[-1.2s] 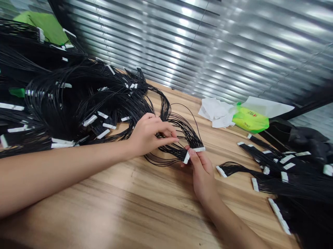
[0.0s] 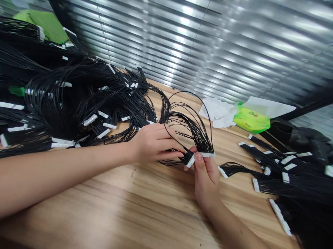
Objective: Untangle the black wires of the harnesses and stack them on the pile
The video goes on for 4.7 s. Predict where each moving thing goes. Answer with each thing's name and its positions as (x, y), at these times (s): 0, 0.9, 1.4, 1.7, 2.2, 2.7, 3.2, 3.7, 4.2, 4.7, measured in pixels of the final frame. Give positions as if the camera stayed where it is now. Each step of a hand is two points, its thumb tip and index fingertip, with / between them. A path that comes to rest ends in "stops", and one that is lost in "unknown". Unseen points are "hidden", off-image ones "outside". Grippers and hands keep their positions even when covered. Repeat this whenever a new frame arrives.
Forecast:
black wire harness with white connectors: (186, 138) (183, 138) (182, 137) (182, 137) (182, 138) (180, 139) (180, 139) (181, 139) (179, 139) (178, 141)
left hand: (183, 154)/(183, 149) (183, 148)/(178, 144) (180, 143)/(178, 142) (180, 142)/(182, 141) (181, 144)/(180, 141) (180, 145)/(180, 144) (181, 146)/(177, 144) (181, 146)/(178, 144) (181, 149)/(177, 146) (180, 149)/(175, 146)
right hand: (196, 153)/(188, 151) (192, 148)/(184, 149) (191, 148)/(183, 150) (190, 149)/(182, 150) (190, 148)/(183, 152) (188, 149)/(180, 152) (188, 149)/(181, 154) (188, 149)/(181, 154) (186, 149)/(180, 156) (184, 150)/(177, 156)

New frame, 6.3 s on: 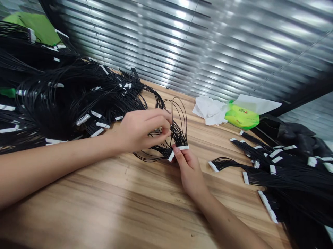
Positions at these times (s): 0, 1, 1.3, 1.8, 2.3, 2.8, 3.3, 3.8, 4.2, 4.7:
black wire harness with white connectors: (166, 137) (172, 136) (173, 135) (173, 134) (170, 135) (171, 134) (168, 136) (164, 140) (168, 137) (171, 136)
left hand: (168, 136)/(167, 136) (163, 143)/(162, 133) (171, 148)/(170, 147) (171, 145)/(171, 144) (167, 148)/(167, 149) (178, 175)/(156, 163) (172, 140)/(173, 135) (171, 143)/(173, 142) (174, 146)/(173, 141) (168, 142)/(159, 143)
right hand: (175, 147)/(168, 154) (180, 145)/(173, 145) (181, 145)/(174, 145) (181, 144)/(175, 145) (178, 146)/(171, 148) (180, 144)/(173, 146) (176, 145)/(168, 145) (170, 151)/(165, 161) (176, 146)/(168, 147) (181, 144)/(173, 145)

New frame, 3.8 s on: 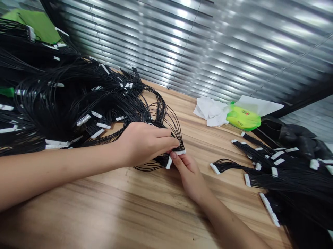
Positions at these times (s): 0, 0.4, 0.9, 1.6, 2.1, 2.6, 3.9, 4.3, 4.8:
black wire harness with white connectors: (165, 142) (170, 139) (173, 138) (175, 138) (172, 137) stops
left hand: (173, 144)/(175, 144) (176, 148)/(175, 143) (170, 143)/(161, 145) (174, 146)/(173, 145) (168, 150)/(167, 150) (173, 122)/(146, 133) (169, 130)/(171, 129) (173, 137)/(172, 135) (172, 154)/(170, 129)
right hand: (172, 152)/(166, 162) (178, 147)/(169, 148) (183, 146)/(175, 147) (184, 145)/(177, 147) (181, 147)/(173, 148) stops

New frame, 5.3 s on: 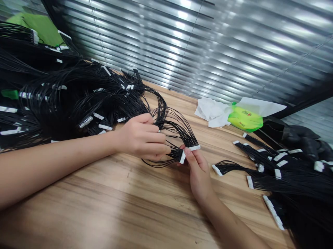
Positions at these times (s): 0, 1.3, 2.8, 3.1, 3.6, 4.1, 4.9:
left hand: (167, 151)/(165, 148) (174, 148)/(172, 147) (175, 144)/(177, 142) (172, 134)/(172, 132) (171, 153)/(168, 153) (174, 145)/(171, 145) (187, 168)/(159, 163)

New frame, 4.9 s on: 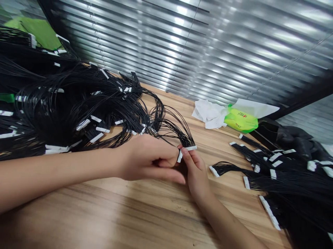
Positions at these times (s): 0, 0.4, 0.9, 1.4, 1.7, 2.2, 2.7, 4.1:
black wire harness with white connectors: (173, 138) (170, 139) (170, 140) (168, 141) (166, 141) (166, 145) (168, 143) (173, 141)
left hand: (183, 169)/(156, 165) (169, 135)/(166, 133) (169, 137)/(169, 133) (169, 136)/(168, 134) (169, 131)/(166, 129) (162, 134)/(173, 137) (166, 136)/(173, 138) (172, 152)/(166, 150)
right hand: (182, 147)/(175, 148) (180, 148)/(174, 149) (181, 148)/(172, 150) (179, 149)/(171, 151) (179, 150)/(170, 150) (179, 154)/(169, 155) (182, 151)/(173, 152) (184, 149)/(177, 149)

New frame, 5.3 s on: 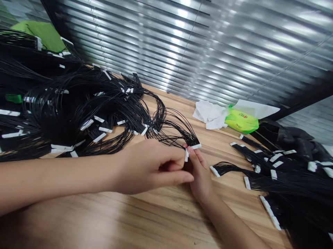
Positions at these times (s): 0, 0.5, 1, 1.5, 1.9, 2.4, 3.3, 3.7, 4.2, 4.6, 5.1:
black wire harness with white connectors: (178, 137) (173, 140) (170, 141) (174, 139) (175, 139) (177, 139) (177, 139) (176, 138) (171, 142) (166, 143) (168, 144)
left hand: (186, 174)/(165, 172) (168, 136)/(162, 134) (166, 135)/(173, 135) (175, 149)/(178, 137) (169, 144)/(171, 145) (174, 151)/(172, 150) (181, 162)/(154, 162) (171, 134)/(165, 135) (169, 139)/(166, 136) (170, 133)/(169, 131) (169, 132)/(171, 133)
right hand: (188, 147)/(181, 146) (185, 149)/(177, 150) (182, 152)/(173, 153) (186, 148)/(179, 148) (187, 147)/(179, 148) (187, 148)/(180, 148) (187, 148)/(179, 147) (188, 147)/(179, 147) (184, 150)/(175, 151) (179, 154)/(170, 154) (180, 152)/(171, 154)

